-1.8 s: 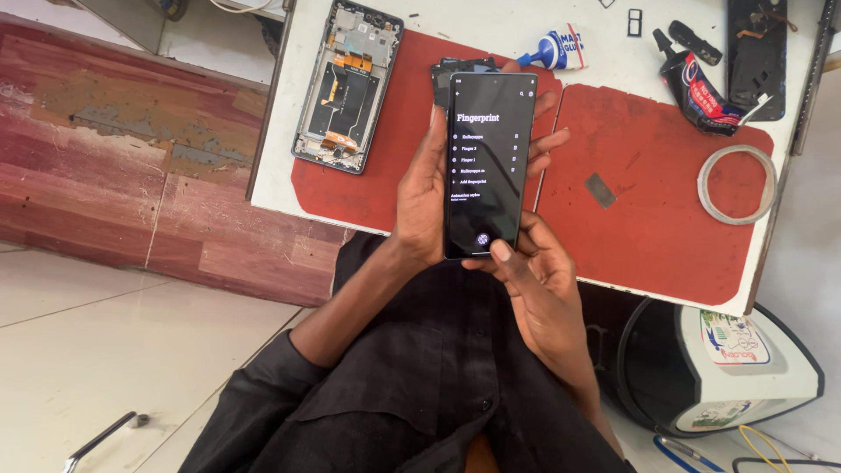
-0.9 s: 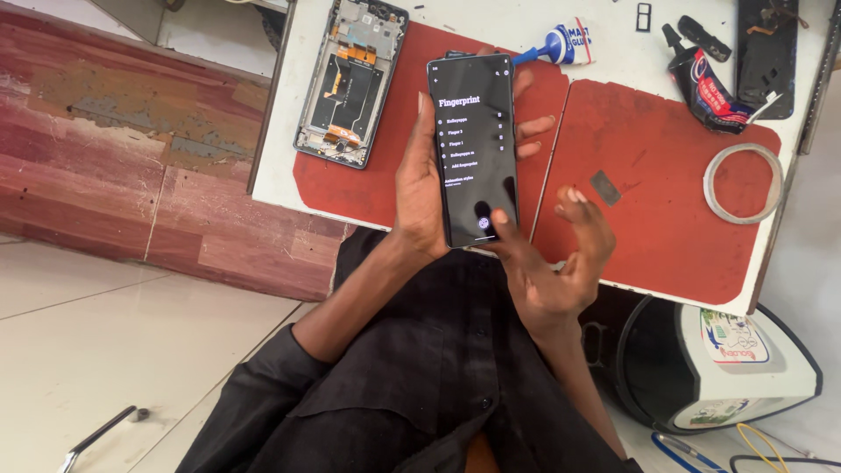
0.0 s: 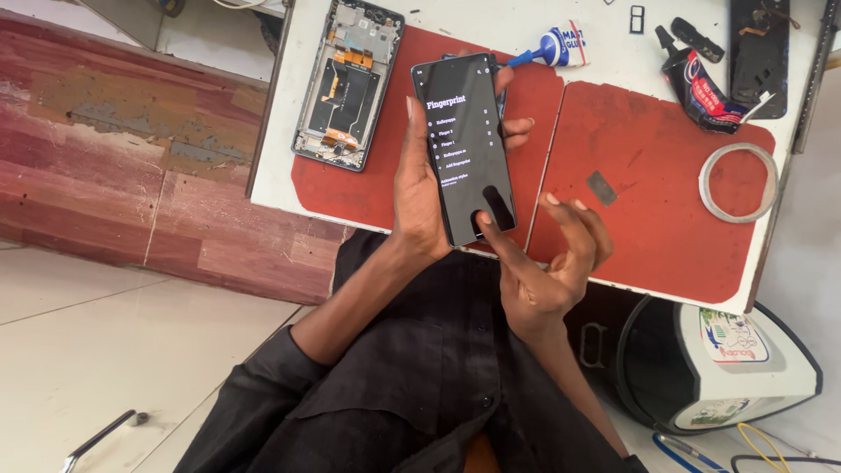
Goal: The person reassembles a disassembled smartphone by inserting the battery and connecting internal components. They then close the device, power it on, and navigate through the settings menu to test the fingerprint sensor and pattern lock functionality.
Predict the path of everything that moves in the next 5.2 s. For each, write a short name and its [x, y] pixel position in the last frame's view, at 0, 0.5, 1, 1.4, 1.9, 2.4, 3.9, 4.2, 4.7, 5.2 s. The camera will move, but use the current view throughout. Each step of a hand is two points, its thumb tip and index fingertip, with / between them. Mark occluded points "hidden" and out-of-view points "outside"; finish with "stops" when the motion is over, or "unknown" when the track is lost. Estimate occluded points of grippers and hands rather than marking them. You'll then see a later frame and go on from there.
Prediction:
left hand: [403, 105]/[470, 58] [404, 105]/[485, 79] [406, 102]/[491, 84] [405, 101]/[491, 84] [405, 101]/[491, 83] [403, 99]/[492, 77] [416, 106]/[506, 75] [410, 102]/[493, 68] [419, 104]/[503, 72] [416, 104]/[502, 75]
right hand: [485, 232]/[484, 225] [486, 226]/[497, 216] [490, 228]/[482, 223] [490, 229]/[484, 222] [487, 228]/[484, 223] [477, 233]/[482, 222] [493, 233]/[539, 151] [447, 274]/[501, 206] [471, 291]/[474, 216] [499, 281]/[483, 218]

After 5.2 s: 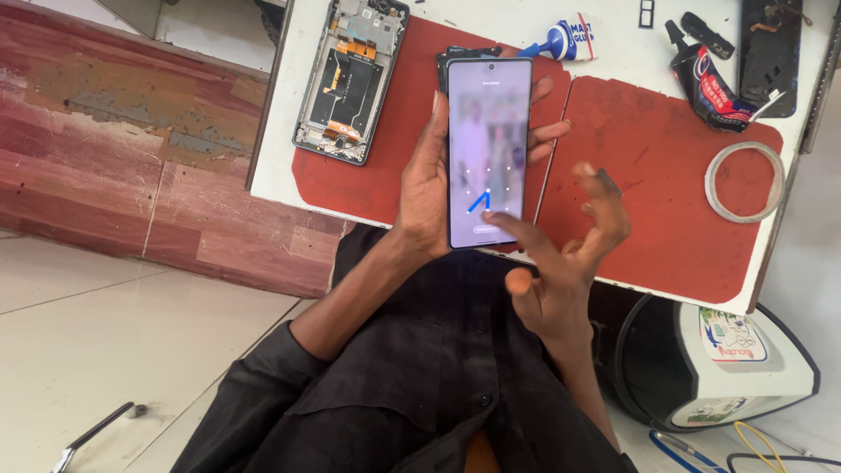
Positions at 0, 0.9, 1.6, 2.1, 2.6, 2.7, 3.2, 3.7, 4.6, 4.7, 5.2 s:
smartphone with lit screen: [488, 152] [500, 164] [496, 162] [500, 163] [497, 165] [500, 164] [501, 165] [509, 166] stops
left hand: [430, 98]/[517, 70] [448, 107]/[529, 89] [444, 103]/[529, 82] [448, 101]/[535, 94] [446, 104]/[535, 91] [446, 104]/[533, 89] [451, 104]/[540, 89] [463, 104]/[547, 98] stops
right hand: [510, 278]/[495, 214] [565, 251]/[537, 168] [534, 287]/[498, 213] [606, 268]/[548, 180] [505, 290]/[478, 211] [530, 272]/[497, 195] [618, 269]/[554, 177] [596, 244]/[560, 156] [597, 242]/[567, 144] [597, 239]/[570, 142] [585, 236]/[564, 144]

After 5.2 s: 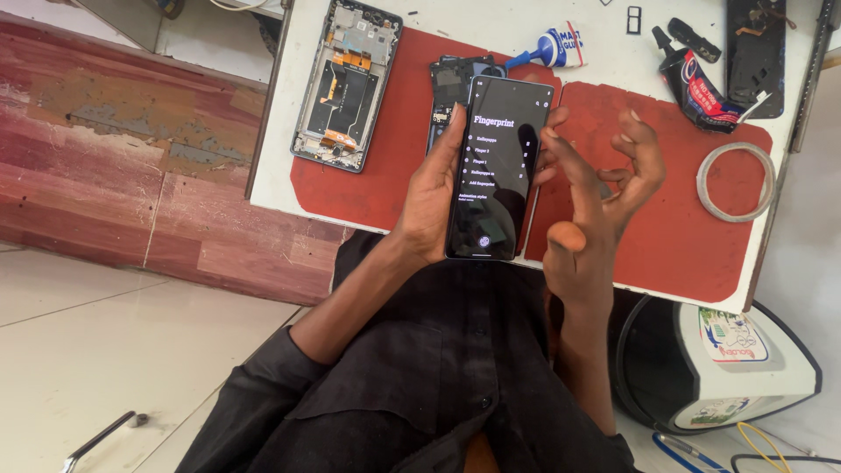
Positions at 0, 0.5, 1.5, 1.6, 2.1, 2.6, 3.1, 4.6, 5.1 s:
right hand: [571, 236]/[550, 144] [569, 240]/[538, 155] [555, 255]/[517, 194] [567, 255]/[524, 191] [579, 244]/[537, 158] [576, 244]/[540, 154] [557, 257]/[518, 193] [563, 259]/[515, 196] [580, 243]/[540, 157]

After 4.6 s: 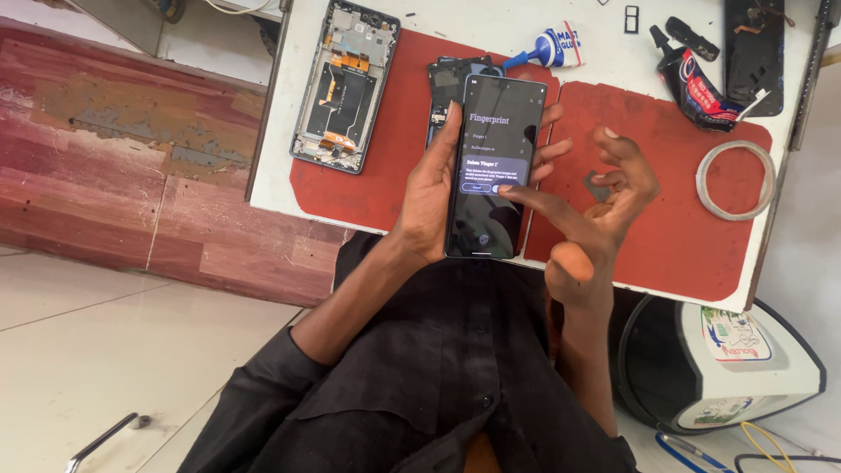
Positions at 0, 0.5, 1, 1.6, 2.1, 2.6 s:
right hand: [561, 260]/[513, 197] [578, 243]/[538, 159] [573, 242]/[533, 156] [564, 260]/[517, 197] [596, 267]/[530, 195] [597, 252]/[538, 174]

